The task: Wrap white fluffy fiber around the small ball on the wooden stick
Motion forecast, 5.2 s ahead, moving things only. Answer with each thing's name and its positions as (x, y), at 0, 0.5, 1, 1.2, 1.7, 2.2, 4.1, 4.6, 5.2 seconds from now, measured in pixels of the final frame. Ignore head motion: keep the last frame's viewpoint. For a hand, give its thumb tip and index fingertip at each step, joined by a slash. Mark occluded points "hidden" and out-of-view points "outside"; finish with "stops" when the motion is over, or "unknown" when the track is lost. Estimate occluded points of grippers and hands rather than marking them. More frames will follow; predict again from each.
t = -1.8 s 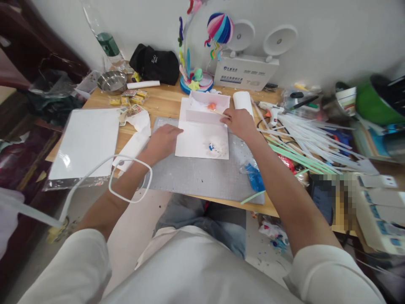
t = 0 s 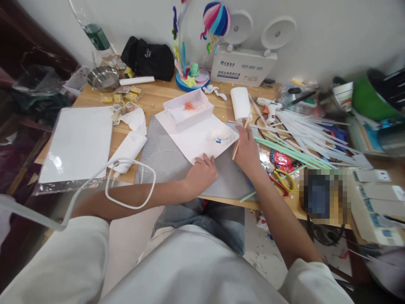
thin wooden stick: (240, 139) (248, 147) (253, 151) (253, 154) (250, 153) stops
left hand: (206, 166)/(212, 157) (219, 157)/(219, 157) (222, 139)/(223, 131) (221, 136)/(223, 132) (223, 137)/(225, 127) (222, 134)/(224, 128) unknown
right hand: (236, 141)/(234, 127) (250, 142)/(243, 146) (250, 144)/(245, 148) (247, 146)/(242, 149) (244, 146)/(240, 147) stops

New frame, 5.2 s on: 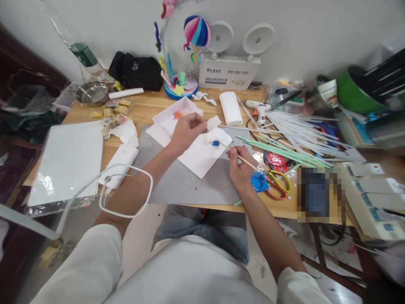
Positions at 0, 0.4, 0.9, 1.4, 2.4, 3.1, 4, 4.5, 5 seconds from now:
thin wooden stick: (242, 159) (248, 147) (238, 146) (236, 146) (234, 146) (253, 161) (239, 147) (238, 149) (242, 150)
white fluffy fiber tuft: (213, 122) (216, 142) (219, 144) (217, 144) (217, 149) (211, 153) (214, 144) stops
left hand: (208, 122)/(202, 125) (216, 141)/(209, 144) (219, 148)/(219, 140) (218, 145)/(214, 145) (215, 149)/(215, 148) (213, 155)/(212, 155) (214, 142)/(217, 142) stops
right hand: (234, 150)/(230, 151) (237, 145)/(235, 140) (222, 146)/(225, 142) (217, 149)/(222, 142) (219, 148)/(221, 145) (242, 149)/(232, 142) (235, 142)/(228, 144) (234, 144)/(226, 146) (237, 145)/(229, 147)

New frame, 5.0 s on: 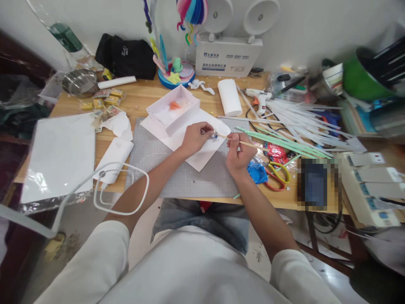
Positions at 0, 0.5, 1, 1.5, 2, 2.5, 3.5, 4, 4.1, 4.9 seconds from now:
thin wooden stick: (240, 142) (243, 148) (240, 148) (240, 146) (239, 142) (236, 128) (239, 128) (229, 121) (225, 117) (256, 122)
left hand: (213, 133)/(214, 133) (216, 134)/(215, 135) (215, 132)/(213, 132) (216, 132)/(214, 133) (210, 131)/(212, 129) (209, 132)/(212, 129) (213, 131)/(213, 131) (213, 131)/(213, 131) (211, 131)/(212, 131) (195, 116)/(199, 113)
right hand: (236, 137)/(227, 139) (243, 143)/(231, 147) (233, 143)/(225, 144) (232, 140)/(225, 142) (231, 136)/(225, 140) (229, 122)/(225, 132) (235, 122)/(228, 131) (221, 117)/(221, 129) (217, 114)/(219, 127) (252, 112)/(239, 126)

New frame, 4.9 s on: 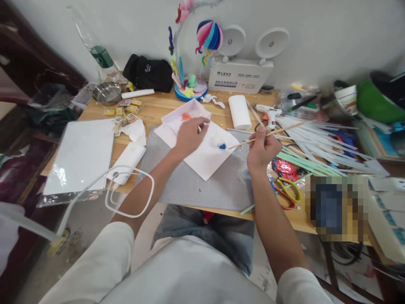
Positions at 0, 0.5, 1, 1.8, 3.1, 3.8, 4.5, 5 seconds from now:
thin wooden stick: (265, 136) (252, 139) (255, 138) (255, 138) (235, 132) (251, 136) stops
left hand: (205, 127)/(209, 124) (192, 110)/(193, 107) (192, 108)/(193, 108) (191, 109)/(194, 111) (222, 143)/(219, 142) (223, 153)/(224, 153) (221, 149)/(223, 150) (220, 146)/(223, 148)
right hand: (261, 126)/(247, 138) (251, 131)/(243, 144) (248, 132)/(243, 146) (248, 132)/(242, 146) (218, 142)/(223, 144) (246, 128)/(238, 140) (242, 128)/(235, 139) (246, 127)/(236, 141)

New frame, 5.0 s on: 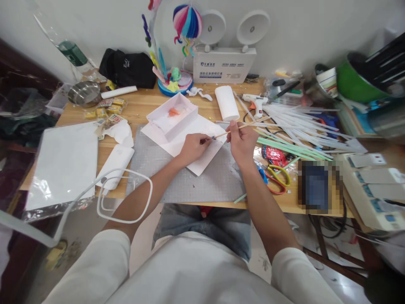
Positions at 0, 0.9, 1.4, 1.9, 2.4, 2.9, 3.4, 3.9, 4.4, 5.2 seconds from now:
thin wooden stick: (239, 128) (240, 129) (238, 131) (225, 124) (243, 127) (243, 131) (243, 131) (243, 131) (242, 132) (233, 133)
white fluffy fiber tuft: hidden hidden hidden hidden hidden hidden hidden hidden (176, 103) (206, 142)
left hand: (210, 141)/(214, 142) (213, 137)/(214, 139) (213, 135)/(214, 137) (205, 134)/(210, 129) (211, 137)/(212, 133) (187, 116)/(193, 116) (165, 116)/(169, 118) (166, 112)/(172, 113) (172, 107)/(175, 108) (201, 143)/(204, 144)
right hand: (233, 119)/(225, 133) (231, 124)/(224, 136) (226, 126)/(223, 137) (217, 121)/(219, 134) (234, 119)/(227, 133) (233, 125)/(226, 136) (233, 126)/(226, 137) (234, 125)/(226, 136) (236, 125)/(226, 137) (225, 128)/(221, 139)

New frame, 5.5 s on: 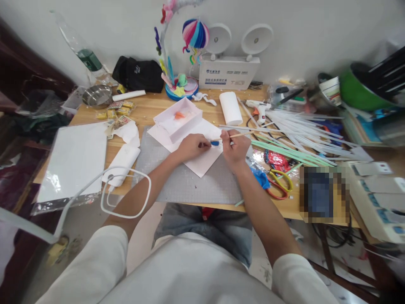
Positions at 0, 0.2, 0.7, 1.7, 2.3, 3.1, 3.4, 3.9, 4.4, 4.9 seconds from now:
thin wooden stick: (234, 136) (235, 135) (235, 138) (220, 129) (235, 136) (234, 137) (235, 137) (236, 136) (246, 134) (241, 134)
left hand: (208, 147)/(211, 149) (210, 145)/(212, 145) (211, 142)/(212, 142) (212, 146)/(212, 139) (211, 142)/(213, 137) (182, 111)/(184, 110) (185, 112)/(186, 111) (181, 103)/(183, 103) (206, 133)/(205, 134) (210, 153)/(213, 153)
right hand: (224, 131)/(222, 141) (226, 130)/(223, 140) (225, 132)/(223, 142) (211, 129)/(214, 140) (237, 125)/(228, 137) (232, 128)/(224, 140) (231, 128)/(224, 140) (232, 128)/(224, 139) (243, 125)/(230, 137) (234, 127)/(226, 137)

